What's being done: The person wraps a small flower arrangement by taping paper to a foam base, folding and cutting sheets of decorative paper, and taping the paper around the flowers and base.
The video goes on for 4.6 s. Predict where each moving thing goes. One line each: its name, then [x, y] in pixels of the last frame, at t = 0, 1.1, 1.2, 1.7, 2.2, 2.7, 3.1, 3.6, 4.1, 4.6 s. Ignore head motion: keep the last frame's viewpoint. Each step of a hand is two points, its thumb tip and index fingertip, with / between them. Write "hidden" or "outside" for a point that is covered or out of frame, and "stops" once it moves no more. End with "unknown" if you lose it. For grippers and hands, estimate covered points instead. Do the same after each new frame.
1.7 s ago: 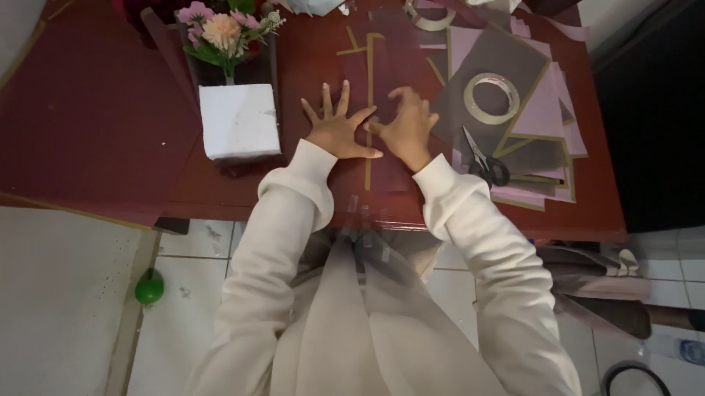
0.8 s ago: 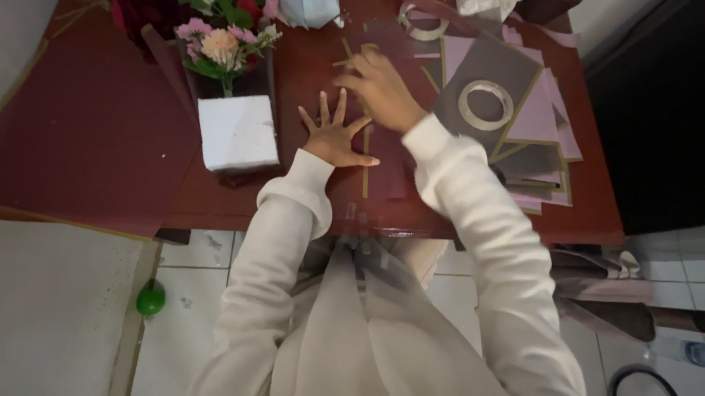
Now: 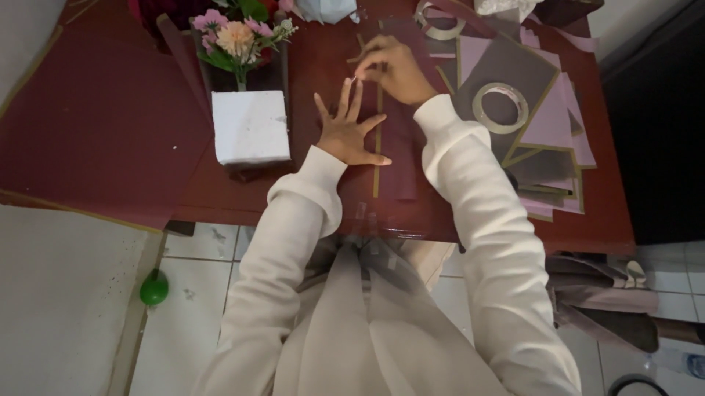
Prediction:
flower arrangement on white foam base: [249, 105] [249, 105] [249, 105] [249, 105] [249, 105] [249, 105] [249, 105] [249, 102] [255, 105] [395, 89]
folded maroon paper with gold edge: [393, 121] [393, 119] [393, 120] [393, 121] [394, 121] [395, 120] [394, 120] [399, 88] [413, 77] [493, 45]
small piece of clear tape: [355, 75] [377, 104] [376, 104] [375, 105] [377, 105] [379, 105] [379, 105] [395, 87] [416, 61] hidden
left hand: [391, 163]/[385, 116] [392, 162]/[385, 114] [391, 162]/[385, 114] [392, 162]/[385, 114] [389, 162]/[383, 116] [386, 164]/[383, 117] [385, 160]/[376, 114] [247, 100]/[184, 107] [263, 124]/[191, 106] [393, 121]/[352, 71]
right hand: [356, 73]/[356, 74] [382, 98]/[388, 104] [378, 100]/[386, 106] [374, 106]/[399, 98] [376, 107]/[392, 100] [387, 104]/[406, 89] [392, 111]/[409, 105] [410, 72]/[422, 61] [432, 61]/[434, 54] [489, 68]/[504, 60]

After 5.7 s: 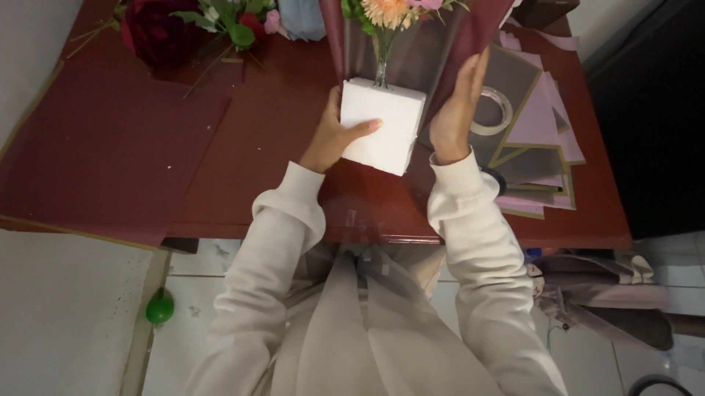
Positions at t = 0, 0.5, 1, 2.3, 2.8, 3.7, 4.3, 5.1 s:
flower arrangement on white foam base: [382, 102] [376, 94] [348, 76] [354, 68] [351, 64] stops
folded maroon paper with gold edge: [466, 49] [453, 42] [401, 33] [405, 25] [404, 23] [397, 26] [396, 31] [398, 33]
left hand: [378, 122]/[359, 94] [375, 116]/[325, 83] [350, 92]/[320, 73] [345, 102]/[294, 67] [358, 112]/[309, 71] [354, 106]/[330, 70] [355, 107]/[331, 70] [350, 114]/[342, 80]
right hand: [478, 63]/[489, 47] [456, 59]/[473, 45] [396, 86]/[397, 57] [371, 105]/[399, 52] [370, 112]/[390, 52] [364, 109]/[394, 51] [364, 107]/[381, 77] [364, 106]/[378, 80]

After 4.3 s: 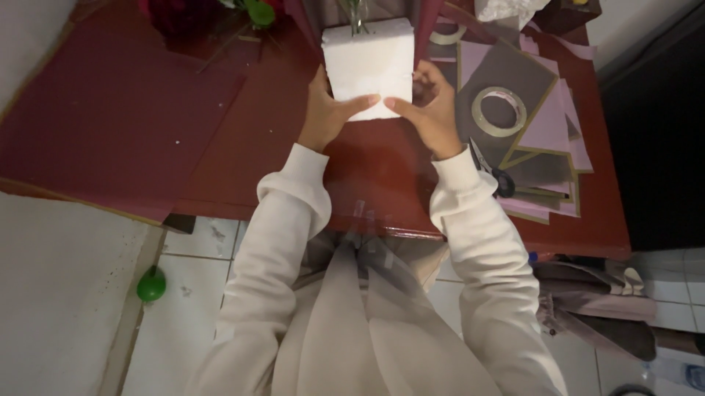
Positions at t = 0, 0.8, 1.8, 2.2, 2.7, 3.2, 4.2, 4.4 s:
flower arrangement on white foam base: [368, 51] [371, 51] [374, 52] [380, 55] [363, 108] [420, 112] [365, 84] [308, 66]
folded maroon paper with gold edge: [427, 22] [430, 24] [431, 20] [434, 32] [439, 48] [445, 67] [387, 44] [373, 38]
strip of clear tape: hidden hidden hidden hidden hidden [387, 269] [511, 169] [544, 142]
left hand: [377, 97]/[355, 57] [373, 104]/[366, 69] [376, 102]/[363, 68] [377, 103]/[356, 66] [316, 81]/[342, 61] [350, 104]/[365, 90] [326, 103]/[324, 61] [301, 116]/[297, 86]
right hand: [386, 98]/[405, 68] [387, 97]/[403, 72] [387, 97]/[402, 55] [403, 92]/[412, 53] [372, 223]/[369, 212] [407, 275]/[396, 273] [648, 105]/[638, 124] [544, 121]/[598, 120]

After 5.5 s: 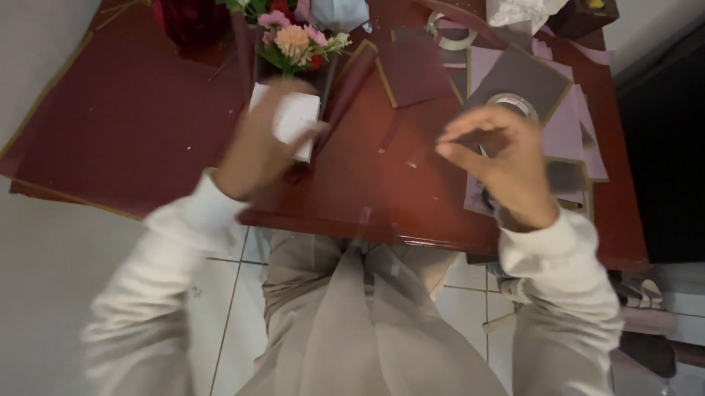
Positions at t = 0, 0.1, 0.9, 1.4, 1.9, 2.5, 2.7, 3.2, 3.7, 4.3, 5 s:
black-handled scissors: [488, 194] [488, 194] [488, 194] [507, 190] [472, 219] [455, 222] [455, 225] [463, 264] [476, 291] [447, 212] hidden
strip of clear tape: [438, 145] [421, 147] [444, 148] [424, 157] [415, 157] [419, 180] [420, 178] [421, 217] [428, 248] [432, 167] [415, 182]
left hand: [327, 126]/[310, 86] [375, 155]/[367, 115] [444, 160]/[450, 141] [427, 170]/[444, 139] [413, 169]/[435, 143] [411, 193]/[444, 173] [411, 195]/[445, 174] [417, 232]/[455, 212] [421, 258]/[470, 242] [396, 219]/[433, 176] [396, 229]/[408, 188]
right hand: [437, 148]/[450, 124] [420, 151]/[430, 128] [510, 185]/[516, 175] [499, 205]/[508, 184] [469, 240]/[461, 202] [443, 242]/[444, 204] [444, 247]/[447, 207] [452, 286]/[454, 242] [464, 309]/[462, 264] [452, 232]/[449, 201] [417, 171]/[411, 171]

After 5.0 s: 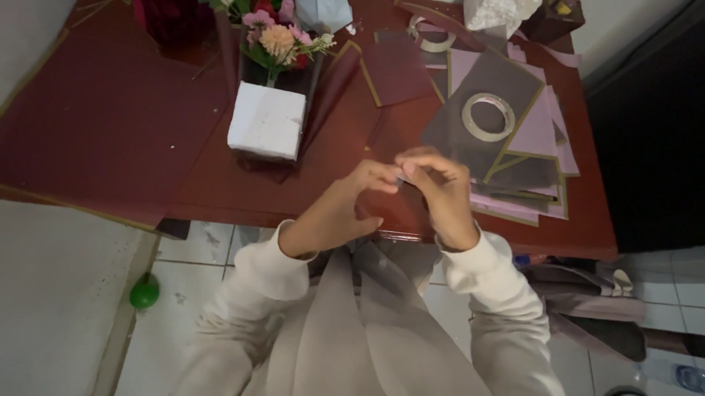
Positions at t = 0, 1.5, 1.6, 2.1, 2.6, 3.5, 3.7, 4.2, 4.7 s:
flower arrangement on white foam base: [270, 97] [283, 69] [295, 77] [329, 106] [342, 119] [349, 124] [349, 120] [322, 102] [328, 107]
folded maroon paper with gold edge: [333, 88] hidden [351, 14] [454, 38] [477, 51] [493, 51] [488, 41] [416, 32] [419, 35]
left hand: [383, 222]/[395, 181] [266, 117]/[256, 100] [280, 128]/[284, 97] [322, 183]/[309, 134] [333, 195]/[314, 140] [344, 196]/[315, 138] [347, 190]/[318, 139] [332, 170]/[309, 130] [343, 183]/[319, 128]
right hand: [403, 163]/[397, 164] [300, 112]/[379, 58] [313, 129]/[400, 69] [355, 183]/[463, 128] [368, 188]/[481, 136] [395, 180]/[488, 137] [394, 178]/[488, 125] [368, 192]/[465, 121] [372, 199]/[472, 127]

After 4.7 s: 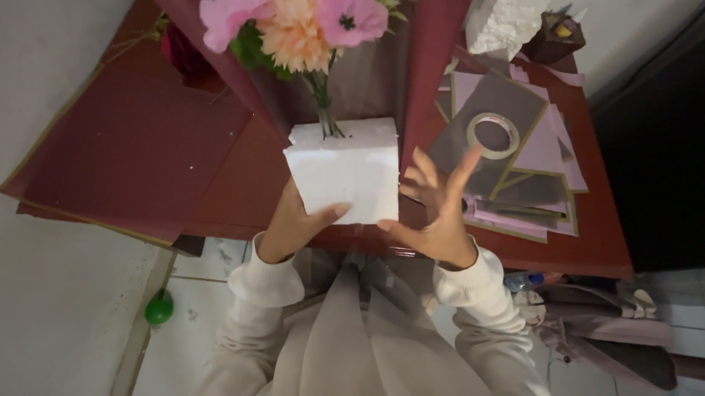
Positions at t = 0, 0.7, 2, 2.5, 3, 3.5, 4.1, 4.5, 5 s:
flower arrangement on white foam base: [342, 140] [369, 156] [400, 155] [398, 143] [407, 168] [358, 116] [356, 111] stops
folded maroon paper with gold edge: [427, 72] [527, 81] [542, 37] [381, 99] [375, 101] [379, 98] [375, 92] stops
left hand: [355, 210]/[332, 157] [369, 218]/[333, 191] [375, 201]/[319, 141] [308, 139]/[350, 136] [336, 165]/[370, 167] [348, 162]/[372, 171] [347, 166]/[375, 173] [348, 157]/[373, 156] [357, 143]/[369, 160]
right hand: [384, 225]/[481, 156] [397, 200]/[484, 136] [410, 191]/[439, 157] [581, 161]/[592, 165] [374, 149]/[372, 132] [372, 160]/[374, 152] [376, 150]/[378, 144] [378, 147]/[380, 139] [372, 143]/[386, 122]

